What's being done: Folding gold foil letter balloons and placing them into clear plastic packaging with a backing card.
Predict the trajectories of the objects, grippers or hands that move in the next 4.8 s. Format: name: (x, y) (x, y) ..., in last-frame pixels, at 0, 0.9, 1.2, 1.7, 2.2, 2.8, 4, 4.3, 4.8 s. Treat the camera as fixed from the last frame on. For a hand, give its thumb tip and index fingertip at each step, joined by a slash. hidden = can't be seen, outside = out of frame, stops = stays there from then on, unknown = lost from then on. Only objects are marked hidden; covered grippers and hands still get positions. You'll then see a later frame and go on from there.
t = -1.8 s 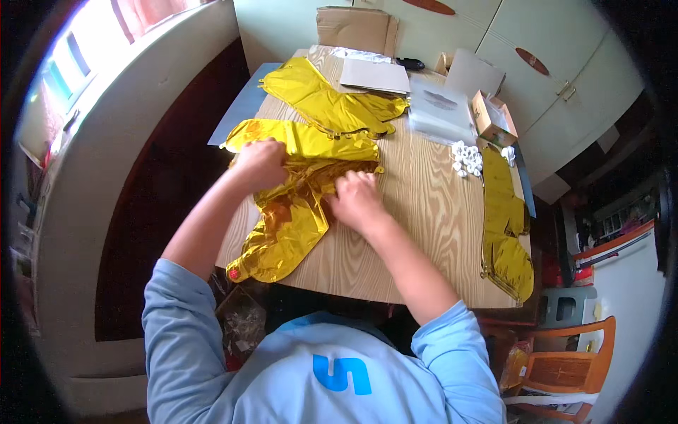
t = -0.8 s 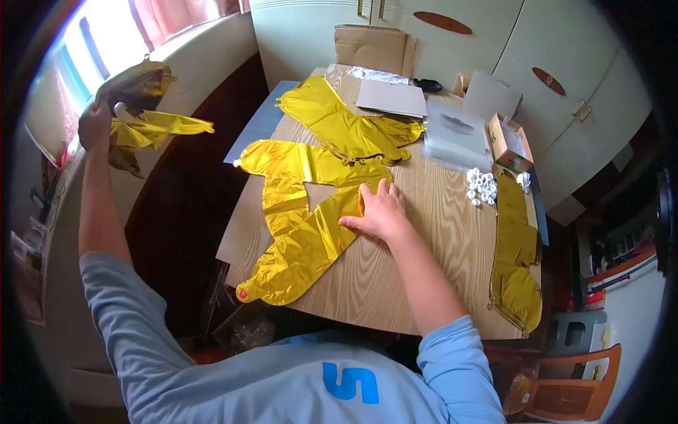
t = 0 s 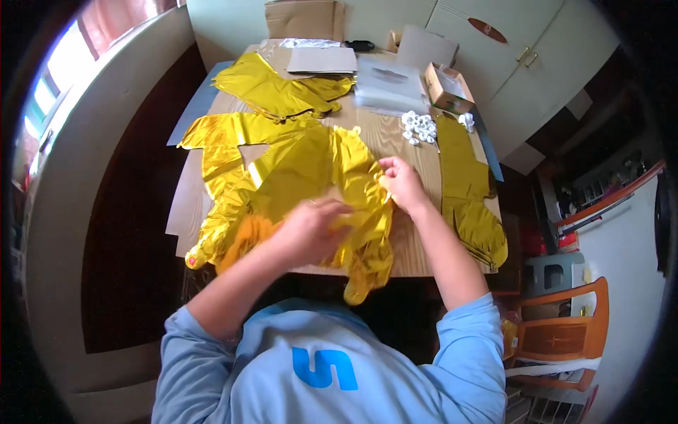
gold foil number 4 balloon: (312, 185) (365, 206) (366, 212) (284, 173) stops
gold foil letter balloon: (466, 191) (466, 191) (466, 191) (458, 188) (474, 173) (624, 278) (349, 204) stops
left hand: (349, 236)/(350, 200) (338, 219)/(346, 182) (351, 214)/(359, 180) (416, 163)/(418, 155) (446, 180)/(443, 149) (444, 191)/(444, 150) (294, 246)/(292, 207) (295, 199)/(296, 184) (314, 118)/(316, 114)
right hand: (378, 179)/(379, 163) (435, 246)/(434, 246) (446, 153)/(457, 156) (449, 155)/(452, 159) (501, 160)/(499, 160) (638, 300)/(637, 292) (353, 155)/(361, 137) (355, 158)/(367, 138) (348, 136)/(358, 123)

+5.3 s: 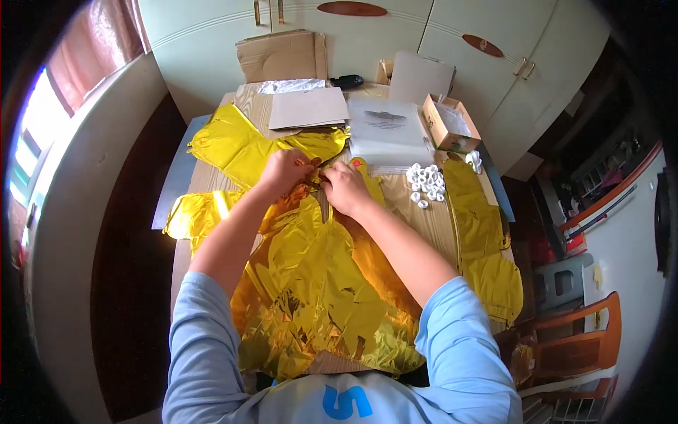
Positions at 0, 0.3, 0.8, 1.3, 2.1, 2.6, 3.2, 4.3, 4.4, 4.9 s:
gold foil letter balloon: (252, 151) (254, 150) (253, 150) (251, 150) (278, 154) (159, 97) (308, 213) (376, 288) (373, 296) (378, 302)
left hand: (312, 166)/(305, 161) (312, 183)/(318, 179) (308, 178)/(315, 167) (312, 166)/(305, 164) (263, 127)/(261, 128) (122, 83)/(125, 84) (281, 174)/(290, 157) (336, 337)/(343, 313) (321, 325)/(328, 303) (346, 320)/(351, 301)
right hand: (324, 184)/(323, 173) (327, 186)/(327, 174) (325, 183)/(327, 170) (324, 179)/(328, 165) (313, 179)/(323, 179) (287, 181)/(298, 155) (298, 178)/(289, 156) (402, 353)/(399, 344) (401, 352)/(397, 342) (400, 373)/(399, 362)

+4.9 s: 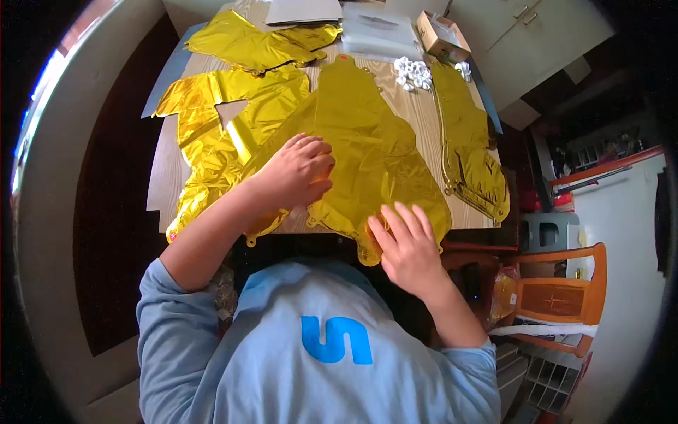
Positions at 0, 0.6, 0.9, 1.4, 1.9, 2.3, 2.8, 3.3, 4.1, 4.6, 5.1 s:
gold foil letter balloon: (360, 159) (364, 164) (370, 161) (365, 151) (363, 148) (365, 151) (363, 149) (364, 148) (365, 144) (363, 143) (364, 138)
left hand: (326, 181)/(332, 160) (335, 186)/(347, 160) (345, 193)/(358, 165) (351, 202)/(377, 185) (351, 204)/(378, 183) (355, 214)/(380, 182) (347, 212)/(372, 176) (347, 209)/(374, 173) (348, 202)/(374, 168) (347, 208)/(375, 168) (359, 179)/(378, 163)
right hand: (382, 242)/(382, 226) (409, 234)/(406, 225) (414, 231)/(408, 228) (407, 218)/(412, 223) (380, 226)/(406, 208) (383, 235)/(393, 224) (373, 249)/(373, 229) (379, 223)/(382, 193) (373, 243)/(373, 209) (379, 216)/(378, 190) (378, 219)/(376, 192)

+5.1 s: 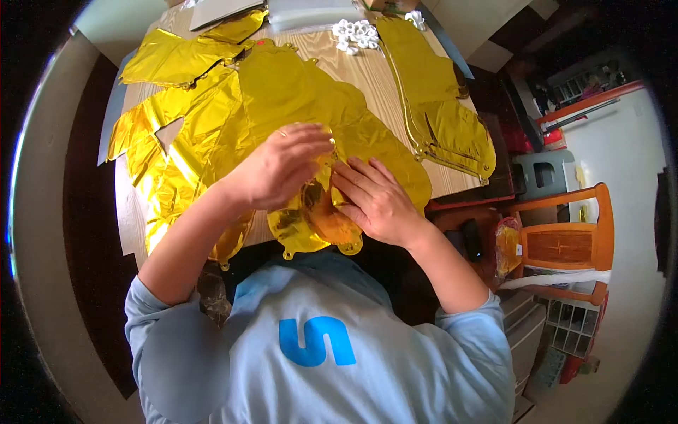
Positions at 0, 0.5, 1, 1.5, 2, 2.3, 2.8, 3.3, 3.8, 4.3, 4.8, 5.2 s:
left hand: (312, 169)/(329, 147) (319, 187)/(340, 163) (316, 187)/(341, 163) (317, 186)/(341, 162) (317, 187)/(340, 161) (316, 185)/(339, 160) (317, 181)/(335, 155) (330, 197)/(344, 168) (329, 197)/(346, 169) (332, 198)/(347, 170) (332, 199)/(345, 168) (301, 168)/(310, 143)
right hand: (344, 207)/(336, 177) (364, 222)/(352, 204) (363, 236)/(353, 220) (358, 243)/(353, 230) (370, 221)/(362, 233) (353, 222)/(351, 234) (350, 222)/(346, 235) (349, 219)/(347, 233) (370, 118)/(384, 119) (340, 105)/(341, 100) (331, 123)/(323, 103) (329, 126)/(321, 101)

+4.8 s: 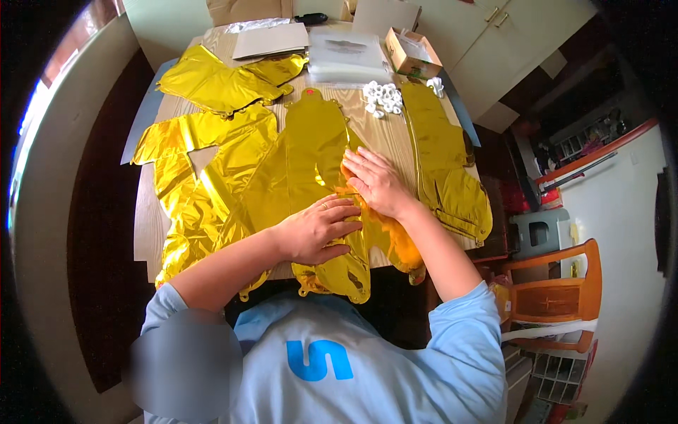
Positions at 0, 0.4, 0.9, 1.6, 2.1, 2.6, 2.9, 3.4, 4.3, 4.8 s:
gold foil letter balloon: (323, 178) (325, 172) (328, 188) (329, 197) stops
left hand: (346, 250)/(361, 224) (324, 218)/(335, 198) (303, 211)/(308, 177) (308, 218)/(314, 185) (296, 281)/(307, 241) (306, 284)/(321, 269) (318, 270)/(315, 262) (326, 266)/(316, 257) (341, 258)/(330, 254) (339, 260)/(321, 261)

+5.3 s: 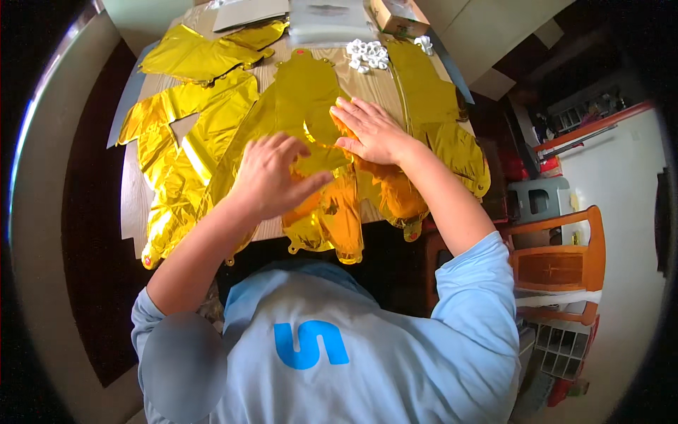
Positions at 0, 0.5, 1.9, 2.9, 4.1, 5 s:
gold foil number 4 balloon: (252, 129) (252, 129) (262, 184) (238, 176) (302, 169) (311, 161)
gold foil letter balloon: (316, 157) (317, 155) (314, 162) (307, 163) (302, 118) (304, 118)
left hand: (327, 183)/(305, 162) (329, 180)/(333, 135) (307, 118)/(321, 97) (242, 256)/(251, 269) (287, 194)/(294, 161) (282, 179)/(283, 142)
right hand: (339, 142)/(336, 106) (372, 136)/(378, 114) (335, 163)/(341, 128) (340, 215)/(339, 180) (352, 186)/(345, 173) (296, 231)/(290, 199)

